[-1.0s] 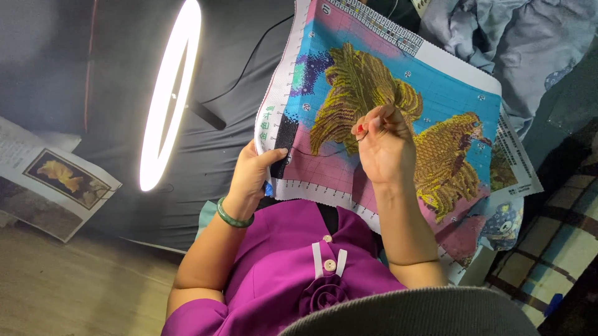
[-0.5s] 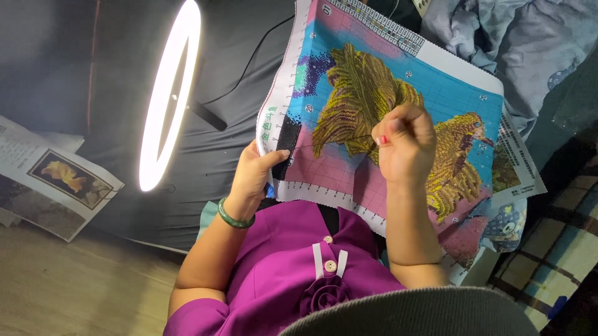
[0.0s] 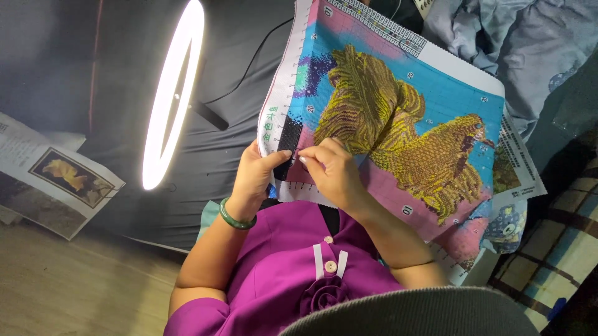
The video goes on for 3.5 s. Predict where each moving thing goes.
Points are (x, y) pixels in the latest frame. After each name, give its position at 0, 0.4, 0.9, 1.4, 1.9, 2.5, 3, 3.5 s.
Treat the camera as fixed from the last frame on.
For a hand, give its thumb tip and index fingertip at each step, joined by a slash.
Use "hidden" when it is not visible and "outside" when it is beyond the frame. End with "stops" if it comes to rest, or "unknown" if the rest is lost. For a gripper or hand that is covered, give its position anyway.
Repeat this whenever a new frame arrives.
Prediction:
embroidery needle with dark thread: (297, 152) (298, 153) (298, 153) (293, 151) (309, 150) (301, 155) stops
right hand: (304, 156)/(301, 154) (308, 157)/(302, 154) (306, 157)/(304, 154) (298, 153)/(303, 136) (336, 146)/(332, 155) (310, 157)/(309, 157) (305, 157)/(303, 154) (307, 159)/(304, 158)

